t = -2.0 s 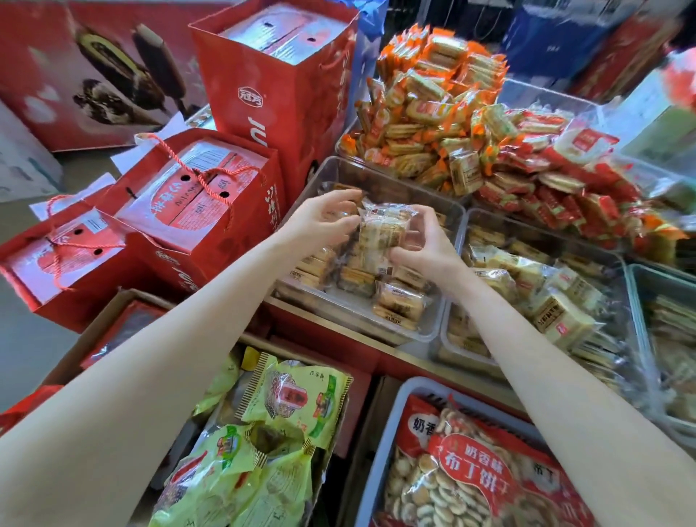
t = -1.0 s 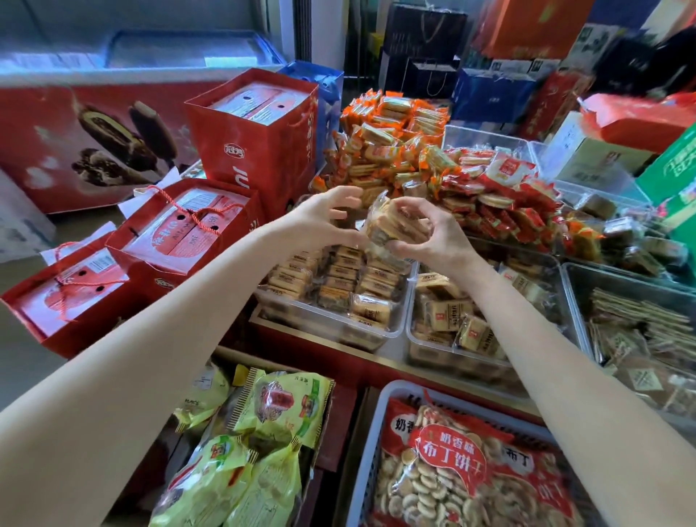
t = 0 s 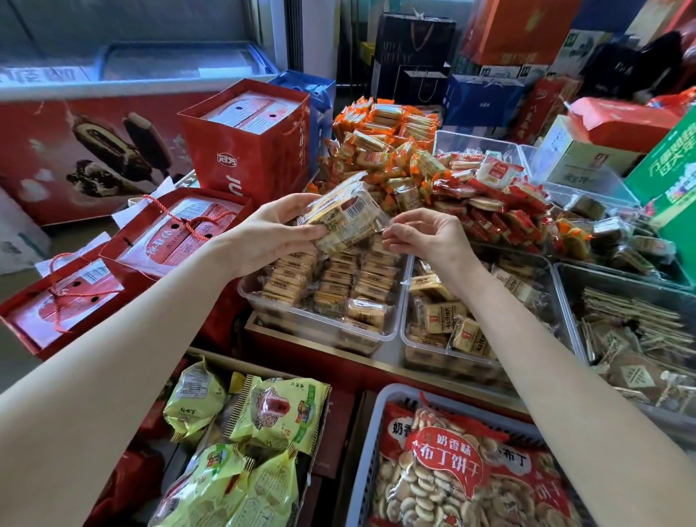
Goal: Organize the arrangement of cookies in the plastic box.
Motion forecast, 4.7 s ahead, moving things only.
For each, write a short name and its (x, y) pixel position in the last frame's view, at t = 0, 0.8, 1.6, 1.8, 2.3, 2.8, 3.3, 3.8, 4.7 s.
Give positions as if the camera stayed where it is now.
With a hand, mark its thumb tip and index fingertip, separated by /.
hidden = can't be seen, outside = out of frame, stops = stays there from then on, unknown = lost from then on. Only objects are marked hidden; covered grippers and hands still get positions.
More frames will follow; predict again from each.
bunch of clear-wrapped cookie packets: (348, 216) (356, 232) (354, 239) (343, 229) (315, 250) (328, 294) (315, 312) (317, 314) (324, 313)
clear-wrapped cookie packet: hidden hidden hidden hidden hidden hidden (331, 277) (331, 277) (327, 262)
left hand: (330, 234)/(332, 205) (339, 258)/(345, 219) (341, 262)/(339, 230) (328, 247)/(330, 220) (302, 275)/(307, 236) (280, 290)/(300, 270) (280, 288)/(291, 274) (270, 291)/(293, 272) (269, 291)/(295, 272)
right hand: (390, 230)/(390, 226) (388, 228)/(386, 221) (397, 232)/(395, 227) (386, 244)/(385, 236) (318, 273)/(319, 229) (327, 316)/(335, 286) (325, 315)/(320, 295) (321, 315)/(327, 311) (324, 274)/(335, 247)

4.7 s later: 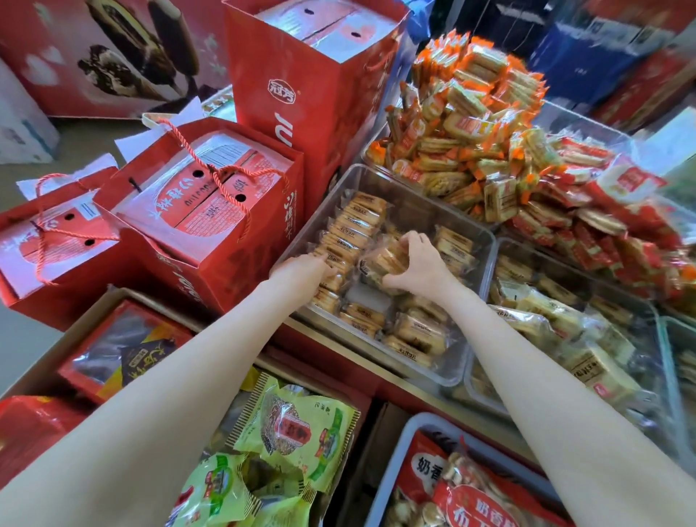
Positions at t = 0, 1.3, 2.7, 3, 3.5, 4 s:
clear-wrapped cookie packet: (385, 261) (481, 271) outside outside outside hidden
left hand: (304, 281)/(339, 261) (445, 281)/(450, 243) outside outside outside (581, 515)/(579, 484)
right hand: (379, 277)/(397, 241) (531, 278)/(537, 266) outside outside outside outside

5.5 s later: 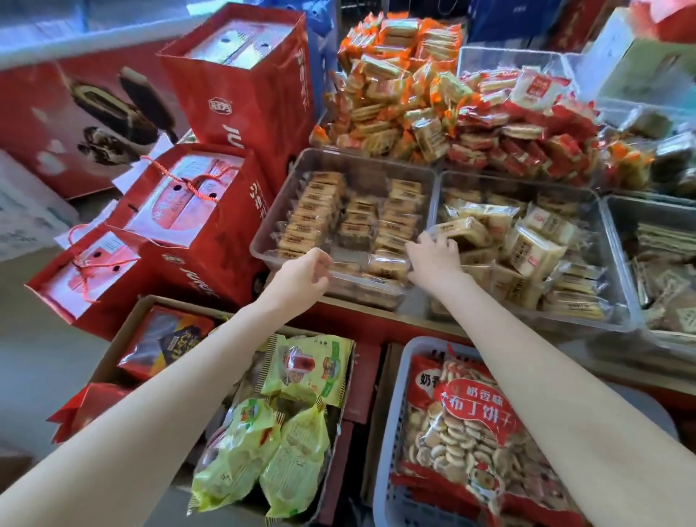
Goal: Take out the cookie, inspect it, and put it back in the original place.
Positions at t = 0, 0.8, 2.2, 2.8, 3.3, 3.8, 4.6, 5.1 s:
tan labelled cookie packet: hidden (427, 254) (466, 277) stops
bunch of clear-wrapped cookie packets: (357, 228) (357, 228) (357, 228) (357, 228) (348, 228) (346, 190) (342, 183) (349, 180)
left hand: (326, 275)/(330, 263) (411, 244)/(415, 228) (380, 263)/(375, 237) (293, 233)/(306, 204) (305, 234)/(317, 205) (326, 208)/(318, 161) (348, 206)/(339, 171) (342, 204)/(341, 166)
right hand: (414, 264)/(411, 251) (437, 256)/(434, 243) (506, 250)/(501, 248) (350, 235)/(346, 220) (361, 235)/(350, 209) (342, 215)/(350, 179) (364, 182)/(367, 166) (387, 172)/(382, 144)

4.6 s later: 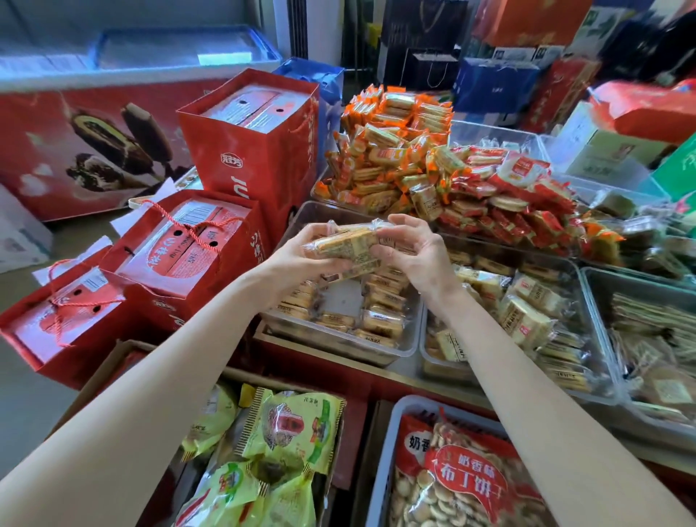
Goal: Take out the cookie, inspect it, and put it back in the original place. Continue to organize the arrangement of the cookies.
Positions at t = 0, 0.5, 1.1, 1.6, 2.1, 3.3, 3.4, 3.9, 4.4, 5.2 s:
bunch of clear-wrapped cookie packets: (348, 248) (355, 246) (364, 254) (360, 259) (362, 259) (394, 245) (395, 244) (394, 245) (390, 254) (366, 250)
left hand: (354, 272)/(345, 235) (349, 269)/(348, 232) (357, 283)/(356, 234) (353, 284)/(353, 240) (356, 285)/(352, 240) (352, 241)/(353, 236) (366, 254)/(366, 252) (359, 261)/(357, 261) (370, 238)/(366, 234) (362, 271)/(352, 237)
right hand: (369, 249)/(373, 234) (393, 243)/(389, 217) (399, 237)/(407, 239) (399, 263)/(405, 261) (397, 264)/(402, 251) (393, 274)/(405, 233) (390, 272)/(403, 233) (399, 271)/(404, 239) (391, 277)/(399, 237) (405, 250)/(398, 242)

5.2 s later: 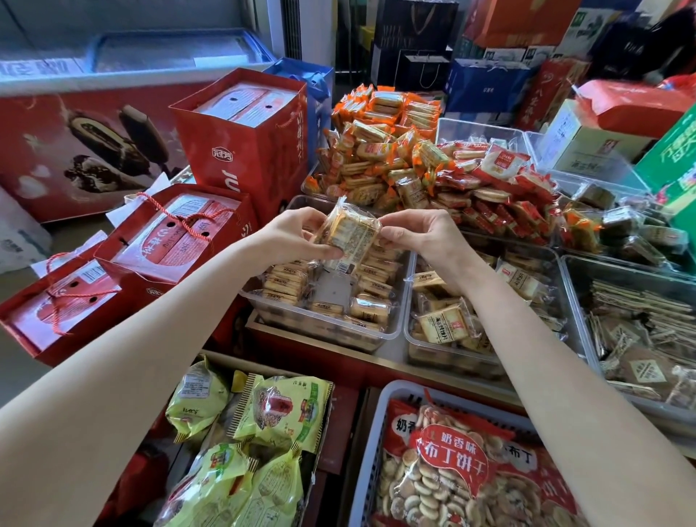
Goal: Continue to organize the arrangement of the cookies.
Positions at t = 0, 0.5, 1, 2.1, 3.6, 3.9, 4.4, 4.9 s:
bunch of clear-wrapped cookie packets: (348, 235) (343, 251) (325, 259) (325, 285) (331, 292) stops
left hand: (343, 254)/(335, 223) (337, 272)/(329, 234) (318, 275)/(313, 239) (291, 283)/(287, 257) (299, 243)/(306, 225) (312, 241)/(328, 215) (317, 230)/(336, 220) (310, 235)/(325, 216)
right hand: (383, 233)/(376, 225) (370, 236)/(367, 230) (345, 247)/(344, 243) (325, 292)/(331, 267) (346, 262)/(342, 239) (346, 260)/(344, 240) (340, 264)/(348, 244) (334, 260)/(348, 236)

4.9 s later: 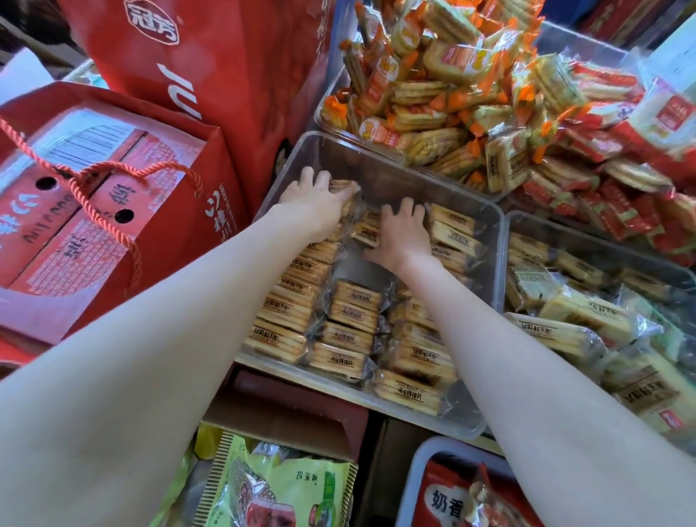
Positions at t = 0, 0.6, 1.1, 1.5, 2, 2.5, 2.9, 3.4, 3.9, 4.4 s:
bunch of clear-wrapped cookie packets: (372, 227) (437, 203) (516, 166) (578, 148) outside outside outside outside outside (595, 216)
left hand: (328, 207)/(354, 174) (359, 179)/(362, 145) (436, 145)/(430, 154) (467, 113)/(461, 125) (645, 89)/(617, 101) outside/(653, 149) (676, 207)/(633, 177) (688, 315)/outside (635, 327)/(634, 149) (552, 298)/(553, 136)
right hand: (361, 248)/(385, 209) (437, 207)/(465, 184) (554, 170)/(505, 153) (634, 127)/(621, 125) outside/(654, 117) outside outside outside outside outside

